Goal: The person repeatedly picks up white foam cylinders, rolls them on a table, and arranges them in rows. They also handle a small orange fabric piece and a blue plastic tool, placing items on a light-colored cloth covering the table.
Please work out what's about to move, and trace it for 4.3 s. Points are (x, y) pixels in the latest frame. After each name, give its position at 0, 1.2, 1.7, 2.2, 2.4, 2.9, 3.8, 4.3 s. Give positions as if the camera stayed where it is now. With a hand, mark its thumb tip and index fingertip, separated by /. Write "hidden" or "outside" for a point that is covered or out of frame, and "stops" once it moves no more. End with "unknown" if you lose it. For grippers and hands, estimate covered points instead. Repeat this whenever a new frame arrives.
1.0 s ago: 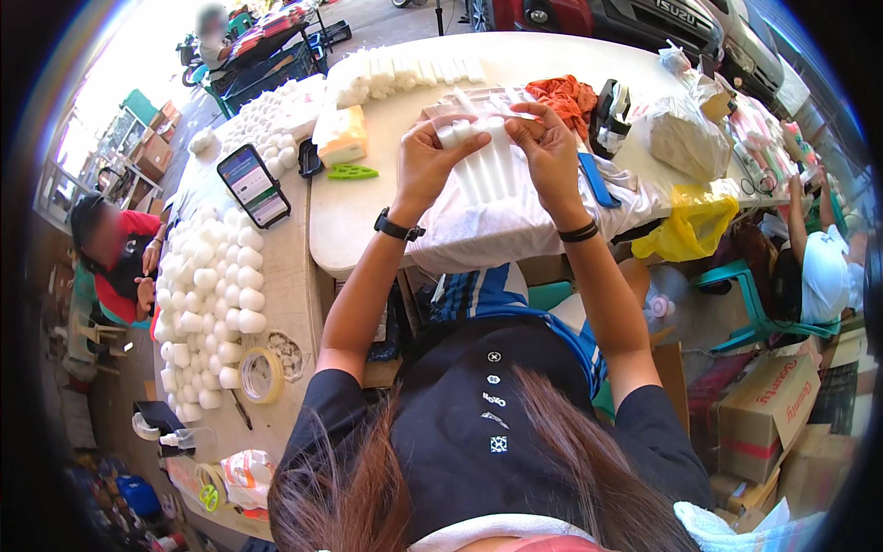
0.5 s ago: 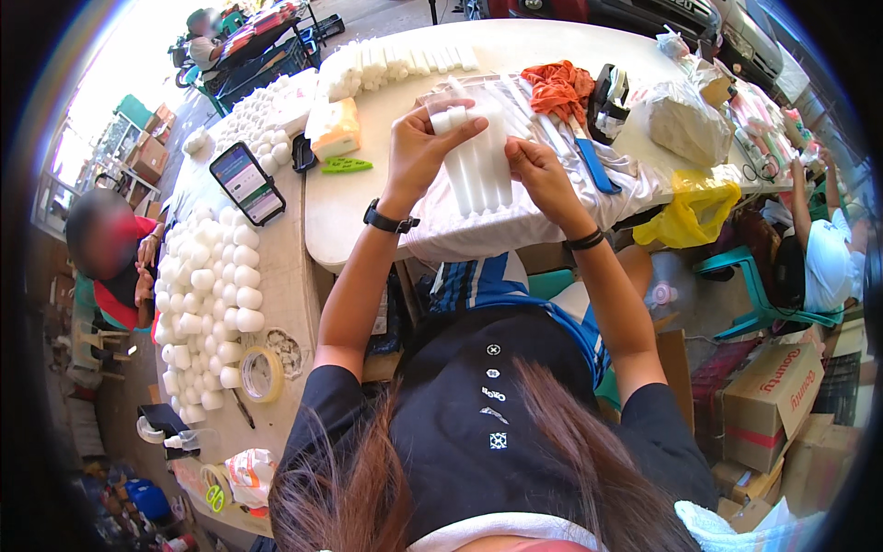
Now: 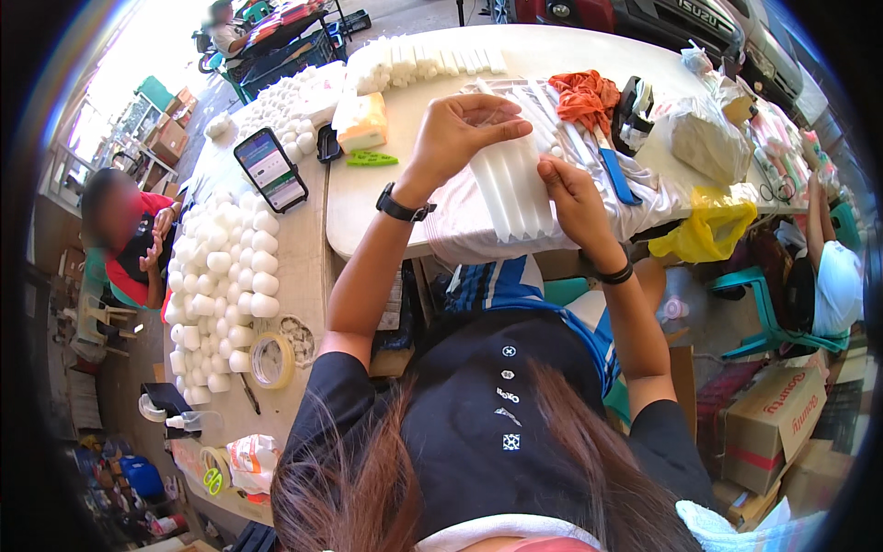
white cylinders in clear plastic wrap: (508, 179) (498, 194) (494, 192) (504, 197) (502, 197) (501, 195) (508, 197) (513, 201)
orange cloth: (585, 99) (585, 99) (585, 99) (578, 93) (578, 79) (572, 64) (565, 101) (565, 101)
blue-handled knife: (611, 166) (611, 166) (611, 166) (611, 166) (611, 166) (611, 166) (658, 136) (657, 170)
left hand: (524, 131)/(515, 110) (490, 220)/(489, 182) (498, 221)/(495, 187) (492, 228)/(491, 201) (492, 228)/(490, 202) (490, 223)/(488, 198) (491, 222)/(479, 190) (477, 226)/(481, 217)
right hand: (538, 165)/(532, 170) (521, 215)/(500, 187) (514, 214)/(499, 184) (574, 93)/(574, 77) (595, 70)/(591, 69) (589, 20)/(576, 47) (649, 150)/(667, 142) (580, 216)/(575, 199)

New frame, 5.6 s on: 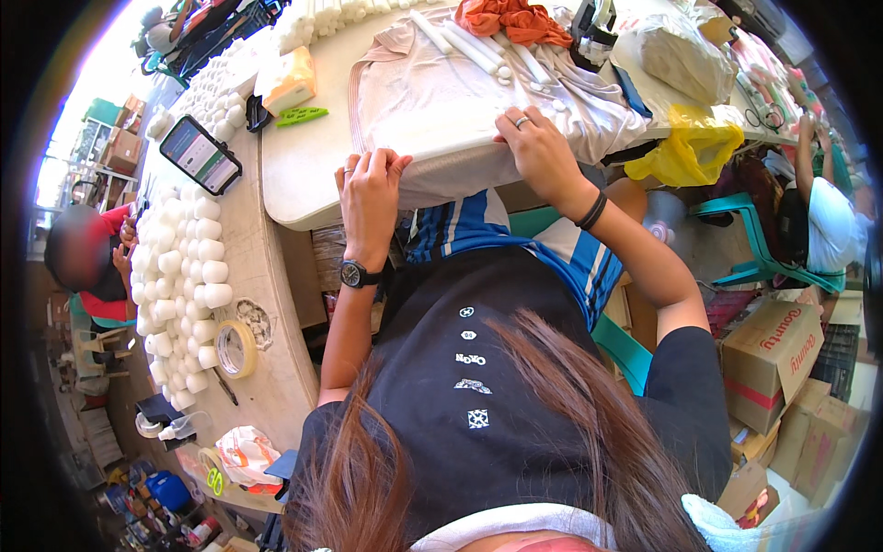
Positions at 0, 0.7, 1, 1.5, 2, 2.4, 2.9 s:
white cylinders in clear plastic wrap: (439, 138) (436, 135) (442, 138) (438, 134) (435, 121) (437, 123) (447, 118)
left hand: (410, 158)/(393, 166) (407, 156)/(393, 164) (433, 150)/(419, 115) (429, 143)/(422, 111) (424, 127)/(416, 98) stops
right hand: (500, 139)/(502, 131) (451, 140)/(439, 111) (449, 135)/(439, 112) (451, 132)/(439, 99) (448, 120)/(436, 90) (444, 119)/(435, 88) (617, 22)/(611, 35)

